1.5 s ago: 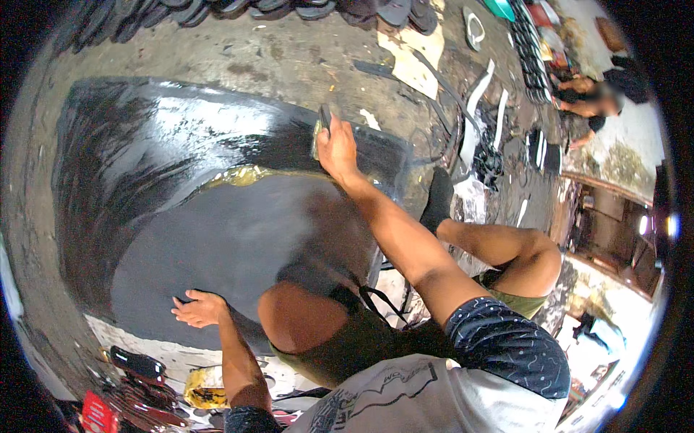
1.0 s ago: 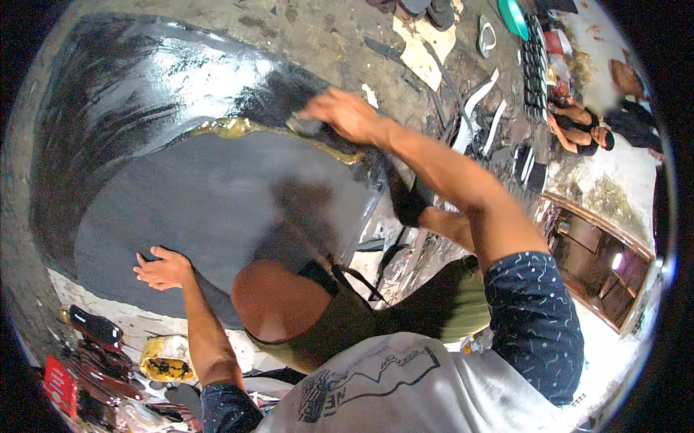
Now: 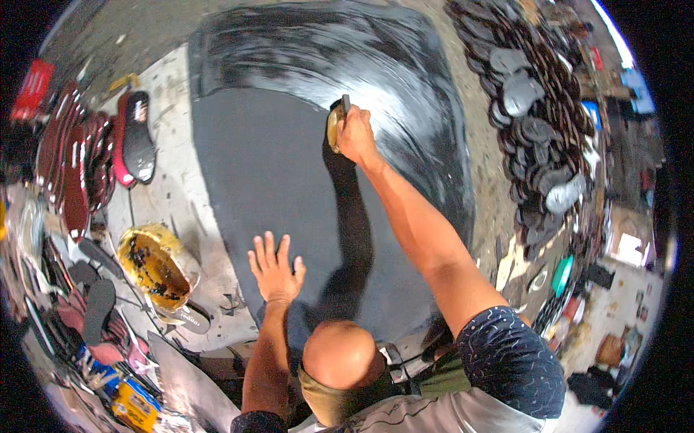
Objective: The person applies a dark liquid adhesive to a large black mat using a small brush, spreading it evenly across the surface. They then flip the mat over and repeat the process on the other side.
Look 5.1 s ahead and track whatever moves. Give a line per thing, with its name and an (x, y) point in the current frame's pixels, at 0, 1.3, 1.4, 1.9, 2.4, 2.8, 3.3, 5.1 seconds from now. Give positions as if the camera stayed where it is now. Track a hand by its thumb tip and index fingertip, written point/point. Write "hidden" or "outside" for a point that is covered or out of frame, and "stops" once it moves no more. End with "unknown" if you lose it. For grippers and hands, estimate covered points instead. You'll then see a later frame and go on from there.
small dark glue spreader: (339, 121) (246, 103) (226, 153) (360, 170) (414, 289) (418, 320) (463, 279) (261, 113)
left hand: (297, 261)/(285, 238) (306, 256)/(291, 233) (305, 257)/(291, 234) (291, 262)/(280, 239) (275, 247)/(266, 227) (257, 296)/(233, 288) (264, 323)/(234, 318) (280, 276)/(262, 269)
right hand: (339, 122)/(346, 112) (264, 101)/(249, 93) (246, 150)/(227, 146) (381, 165)/(358, 166) (432, 286)/(417, 282) (430, 324)/(420, 319) (468, 283)/(460, 266) (260, 112)/(263, 97)

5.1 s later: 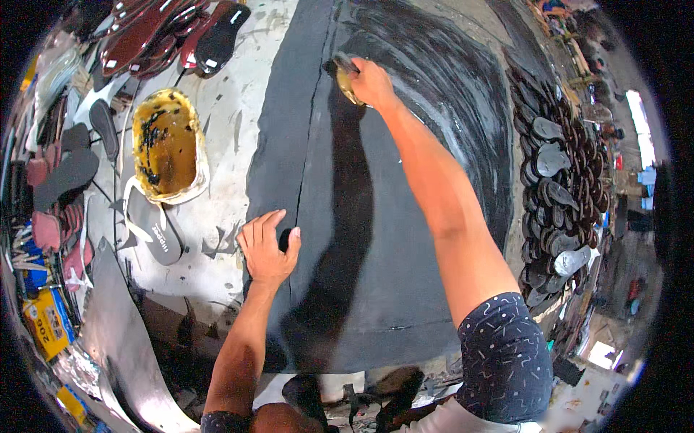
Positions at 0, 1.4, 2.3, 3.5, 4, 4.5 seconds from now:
small dark glue spreader: (346, 74) (396, 265) (433, 137) (352, 324) (450, 225) (449, 175)
left hand: (296, 230)/(281, 212) (251, 213)/(236, 199) (269, 219)/(256, 202) (276, 214)/(269, 204) (269, 217)/(264, 207) (276, 217)/(268, 206)
right hand: (348, 71)/(353, 63) (410, 272)/(400, 250) (430, 136)/(437, 132) (370, 334)/(355, 322) (454, 238)/(448, 222) (452, 170)/(456, 166)

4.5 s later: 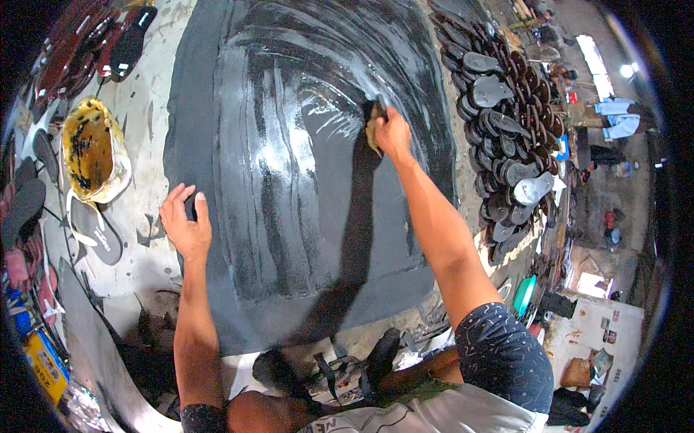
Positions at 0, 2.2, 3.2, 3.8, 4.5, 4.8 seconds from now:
small dark glue spreader: (376, 122) (358, 251) (364, 114) (390, 278) (422, 154) (413, 222)
left hand: (201, 196)/(193, 187) (191, 202)/(186, 195) (190, 199)/(186, 190) (191, 206)/(184, 194) (186, 249)/(184, 248) (181, 244)/(179, 246)
right hand: (378, 117)/(382, 112) (378, 252)/(363, 244) (379, 117)/(372, 106) (407, 285)/(402, 270) (429, 161)/(423, 151) (427, 229)/(419, 217)

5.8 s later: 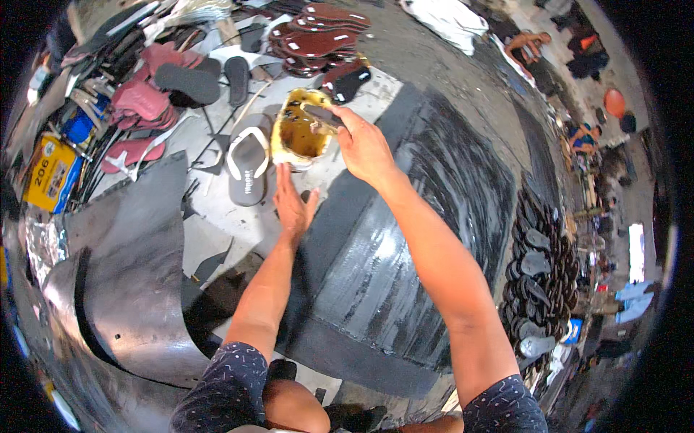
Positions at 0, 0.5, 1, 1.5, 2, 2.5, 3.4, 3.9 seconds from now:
large black rubber mat: (418, 238) (418, 238) (418, 238) (418, 238) (418, 238) (423, 244) (513, 226) (601, 170)
small dark glue spreader: (322, 115) (324, 127) (292, 139) (292, 139) (292, 139) (292, 139) hidden hidden
left hand: (315, 191)/(284, 163) (311, 192)/(286, 165) (300, 194)/(280, 169) (305, 259)/(294, 238) (287, 271)/(281, 277) (302, 274)/(305, 271) (569, 168)/(545, 164) unknown
right hand: (345, 135)/(337, 113) (344, 142)/(335, 124) (398, 228)/(389, 200) (450, 378)/(450, 374) (450, 360)/(446, 359) (458, 366)/(453, 360) (596, 284)/(589, 280) unknown

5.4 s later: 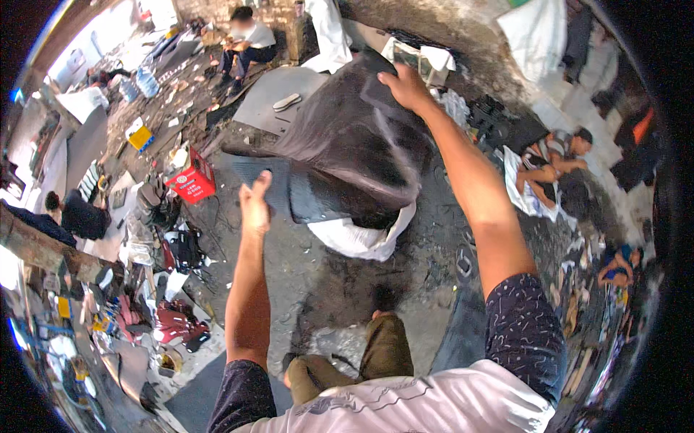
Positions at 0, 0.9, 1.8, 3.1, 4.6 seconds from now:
large black rubber mat: (347, 146) (364, 184) (364, 184) hidden hidden
left hand: (270, 172)/(270, 172) (350, 277)/(346, 281) outside outside outside
right hand: (380, 76)/(388, 73) (462, 214)/(459, 222) (385, 248)/(383, 248) (203, 369)/(206, 366) (160, 425)/(160, 424)

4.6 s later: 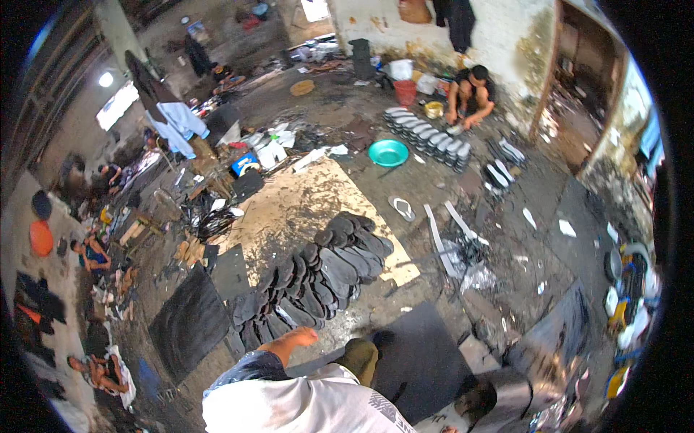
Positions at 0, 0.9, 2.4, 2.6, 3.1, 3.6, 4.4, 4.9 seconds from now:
small dark glue spreader: hidden outside (456, 414) (454, 390) (416, 376) (453, 390) (460, 378) (450, 373)
yellow-stained plastic glue tub: outside outside (441, 386) (422, 356) (401, 342) (437, 373) (451, 375) (450, 379)
left hand: (319, 338)/(316, 337) (440, 428)/(438, 426) (433, 367)/(441, 364) (410, 341)/(416, 335) (384, 333)/(388, 325) (434, 360)/(441, 336) (449, 361)/(452, 342) (447, 362)/(453, 354)
right hand: (445, 416)/(448, 414) outside (451, 425)/(452, 423) (455, 396)/(457, 395) (417, 384)/(421, 383) (446, 394)/(454, 392) (455, 388)/(460, 385) (448, 383)/(452, 380)

